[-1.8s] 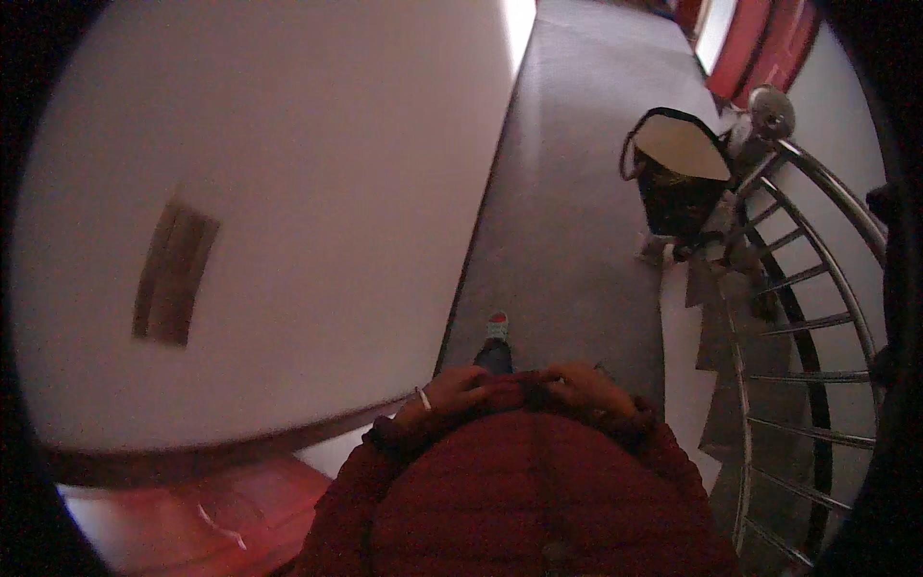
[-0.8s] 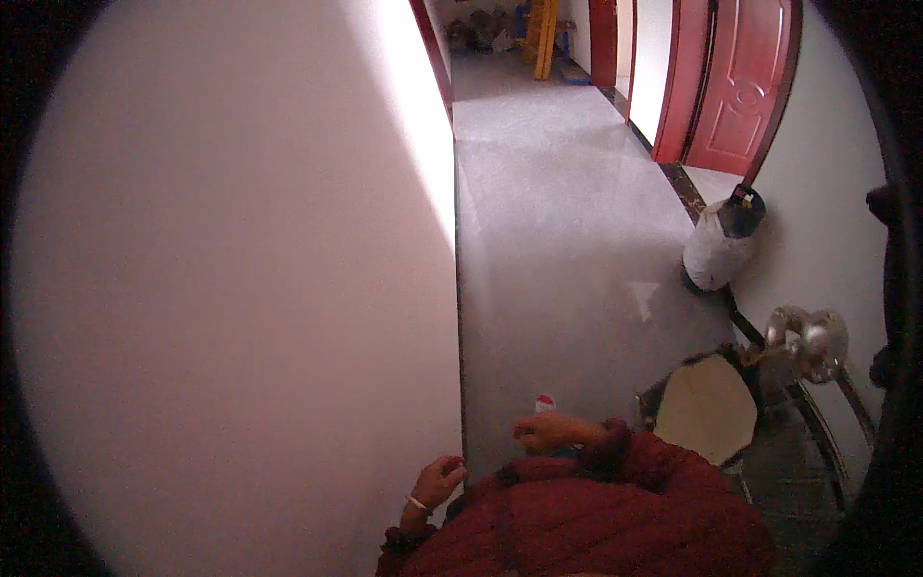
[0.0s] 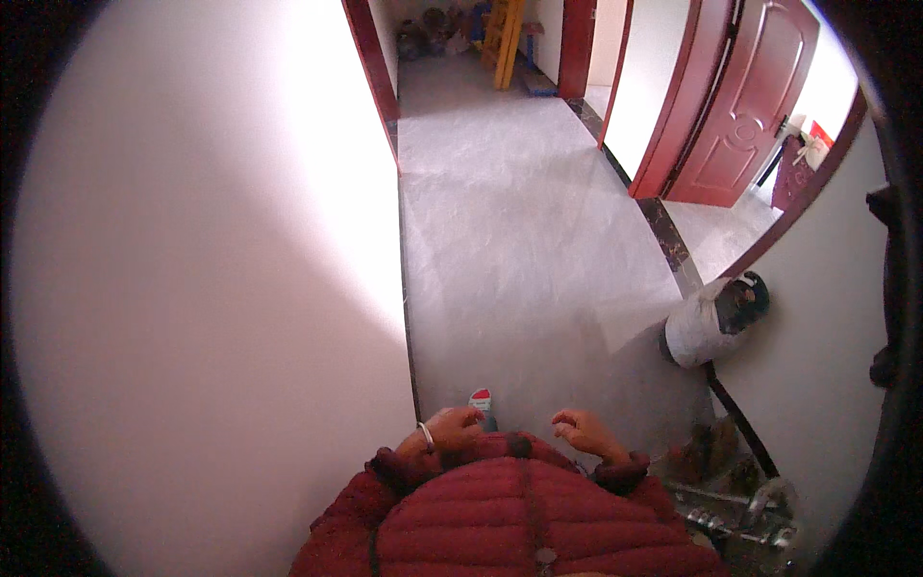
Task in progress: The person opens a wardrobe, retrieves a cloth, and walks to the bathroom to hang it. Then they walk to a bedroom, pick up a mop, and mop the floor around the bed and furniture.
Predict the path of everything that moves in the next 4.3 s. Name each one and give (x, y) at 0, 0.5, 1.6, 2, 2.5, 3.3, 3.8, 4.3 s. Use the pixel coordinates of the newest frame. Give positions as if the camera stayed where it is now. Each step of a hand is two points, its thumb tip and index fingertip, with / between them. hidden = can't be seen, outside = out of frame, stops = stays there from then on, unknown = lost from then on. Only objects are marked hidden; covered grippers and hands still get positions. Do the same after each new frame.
left hand: (479, 428)/(480, 419) (460, 302)/(459, 301) (421, 129)/(421, 131) (411, 113)/(410, 118) (400, 121)/(400, 125) (398, 110)/(399, 115) (389, 106)/(391, 113) (335, 110)/(337, 113)
right hand: (558, 429)/(553, 424) (556, 315)/(554, 317) (512, 110)/(512, 112) (501, 92)/(501, 96) (435, 54)/(433, 57) (406, 47)/(406, 50) (380, 52)/(379, 54) (344, 56)/(343, 58)

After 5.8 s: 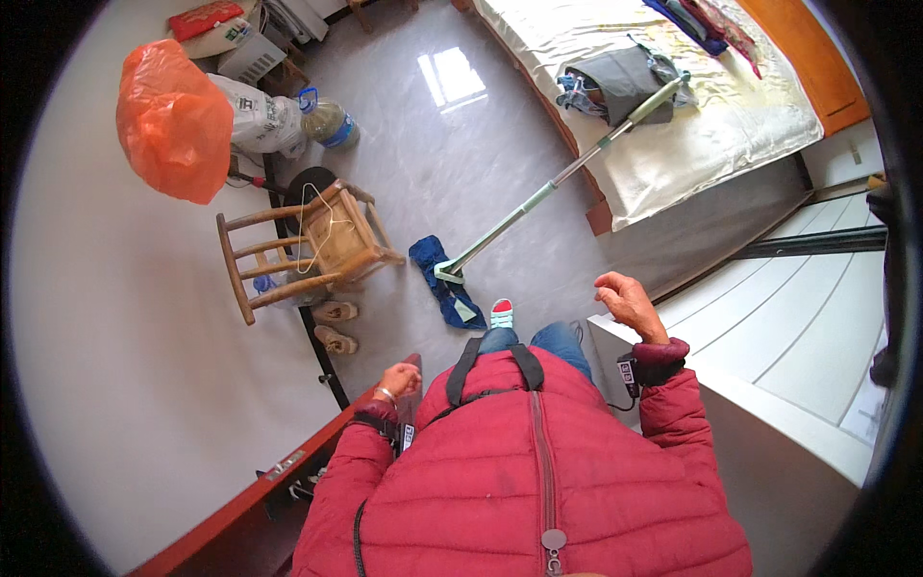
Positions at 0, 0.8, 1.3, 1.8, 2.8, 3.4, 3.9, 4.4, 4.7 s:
green-handled mop with blue cloth head: (537, 199) (537, 199) (568, 188) (561, 185) (538, 227) (583, 224) (619, 231) (598, 213) (605, 218)
left hand: (413, 370)/(416, 368) (450, 333)/(452, 337) (449, 301)/(450, 304) (443, 248)/(443, 248) (317, 227)/(322, 229) (381, 40)/(382, 38) (384, 362)/(385, 371) (392, 359)/(401, 380) (400, 349)/(404, 361)
right hand: (601, 292)/(598, 286) (668, 112)/(674, 125) (665, 96)/(668, 107) (655, 74)/(657, 79) (683, 135)/(689, 143) (823, 269)/(832, 259) (821, 313)/(823, 328) (792, 269)/(795, 285) (787, 280)/(790, 294)

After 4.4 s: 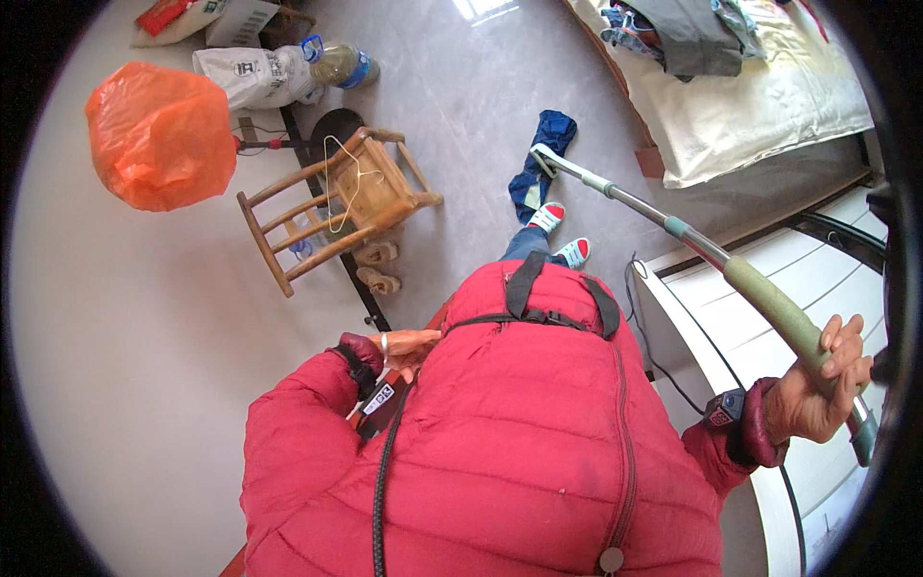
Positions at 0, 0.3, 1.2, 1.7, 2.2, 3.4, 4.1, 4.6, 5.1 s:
green-handled mop with blue cloth head: (666, 222) (674, 229) (653, 238) (665, 241) (668, 247) (581, 354) (600, 295) (600, 295) (616, 281)
left hand: (437, 335)/(447, 352) (444, 328)/(449, 338) (341, 227)/(345, 221) (381, 204)/(386, 201) (486, 179)/(486, 181) (730, 12)/(712, 1) (486, 263)/(441, 228) (516, 340)/(486, 313) (353, 162)/(349, 179)
right hand: (841, 377)/(837, 392) (833, 382)/(829, 396) (833, 379)/(826, 396) (827, 385)/(823, 398) (784, 474)/(797, 439) (477, 371)/(472, 363) (556, 132)/(580, 135) (503, 212)/(523, 227) (597, 328)/(585, 315)

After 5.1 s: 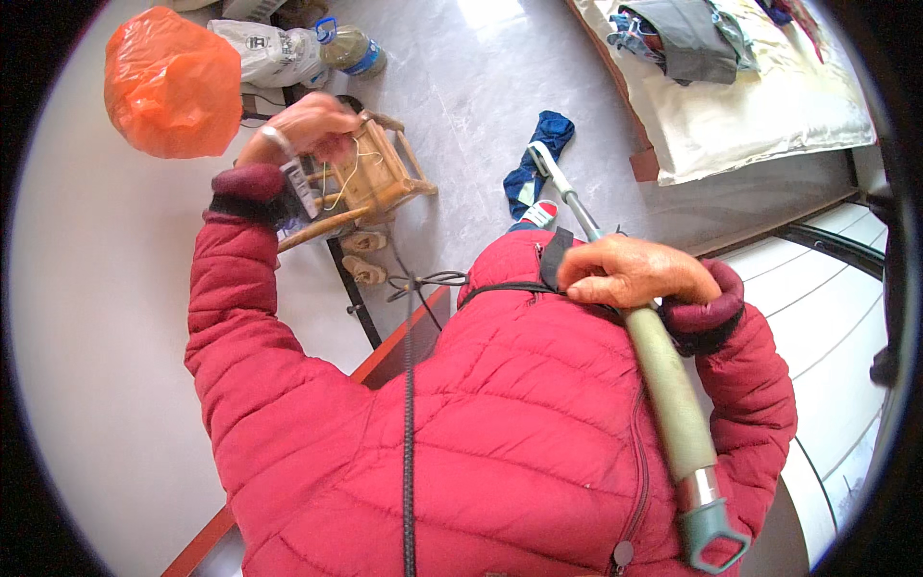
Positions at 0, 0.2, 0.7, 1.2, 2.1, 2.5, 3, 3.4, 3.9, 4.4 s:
green-handled mop with blue cloth head: (598, 242) (608, 236) (562, 258) (562, 258) (562, 258) (562, 258) (562, 258) (562, 258) (568, 248) (601, 250)
left hand: (354, 126)/(348, 142) (279, 135)/(281, 143) (263, 34)/(277, 49) outside (421, 201)/(448, 173) (466, 237)/(475, 202) (447, 247)/(515, 221) (380, 154)/(408, 148) (382, 123)/(380, 130) (578, 212)/(569, 230)
right hand: (579, 291)/(568, 280) (612, 288)/(603, 284) (502, 235)/(482, 202) (461, 285)/(447, 238) (498, 229)/(491, 237) (509, 214)/(515, 252) (424, 293)/(413, 237) (494, 295)/(473, 252) (557, 286)/(545, 277) (667, 527)/(646, 499)

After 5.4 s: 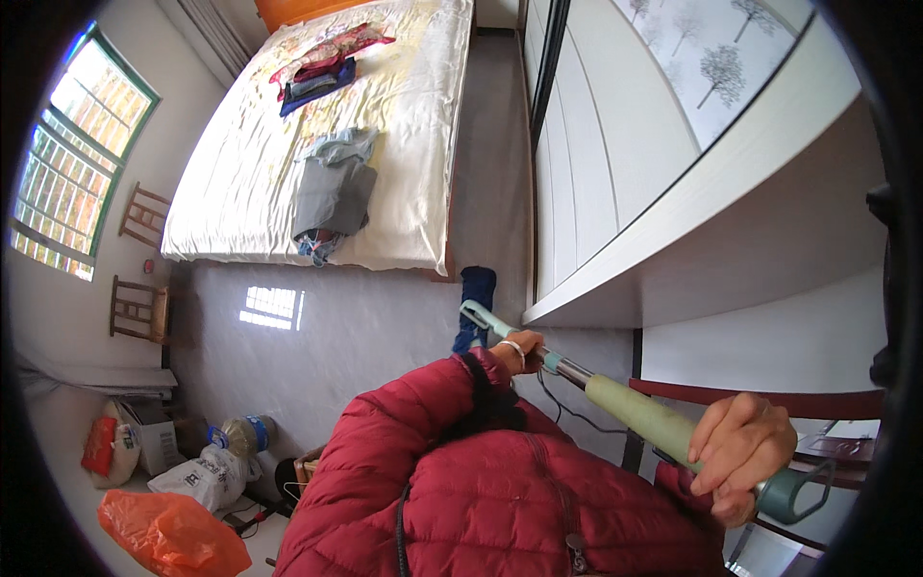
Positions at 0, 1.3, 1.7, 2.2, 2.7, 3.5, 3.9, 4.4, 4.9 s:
green-handled mop with blue cloth head: (562, 368) (525, 145) (523, 93) (520, 52) (512, 25) outside outside outside outside
left hand: (535, 355)/(535, 353) (534, 181)/(533, 185) (532, 138)/(531, 140) (527, 101)/(527, 103) (520, 66)/(519, 68) (519, 22)/(519, 23) outside outside (530, 3)/(528, 3)
right hand: (697, 510)/(719, 490) (537, 181)/(572, 179) (544, 108)/(564, 95) (540, 38)/(551, 31) (531, 12)/(539, 6) outside outside stops

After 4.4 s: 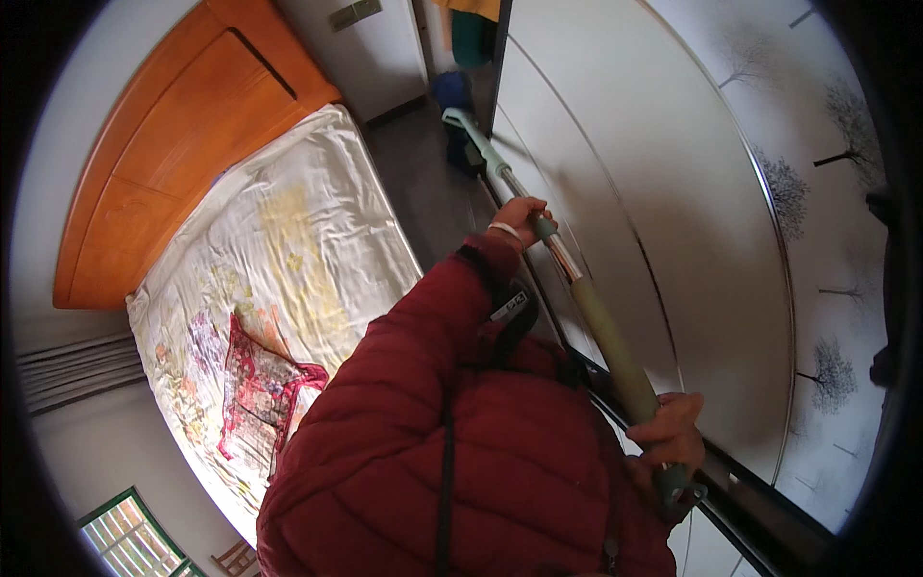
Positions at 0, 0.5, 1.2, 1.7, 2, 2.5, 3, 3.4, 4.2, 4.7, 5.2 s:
green-handled mop with blue cloth head: (547, 234) (525, 185) (528, 170) (500, 135) (515, 91) (470, 46) (446, 42) (453, 63) (483, 90) (516, 134) (531, 171)
left hand: (542, 202)/(538, 203) (532, 183)/(529, 186) (524, 179)/(525, 183) (502, 143)/(502, 149) (527, 118)/(527, 121) (502, 90)/(498, 91) (485, 85)/(480, 87) (489, 96)/(485, 98) (504, 114)/(497, 119) (516, 139)/(513, 150) (520, 174)/(522, 183)
right hand: (617, 457)/(644, 461) (606, 369)/(635, 363) (722, 270)/(725, 275) (745, 250)/(728, 238) (686, 83)/(697, 82) outside outside (437, 3)/(442, 8) (623, 88)/(636, 93) (763, 288)/(776, 290) (772, 325)/(789, 304)

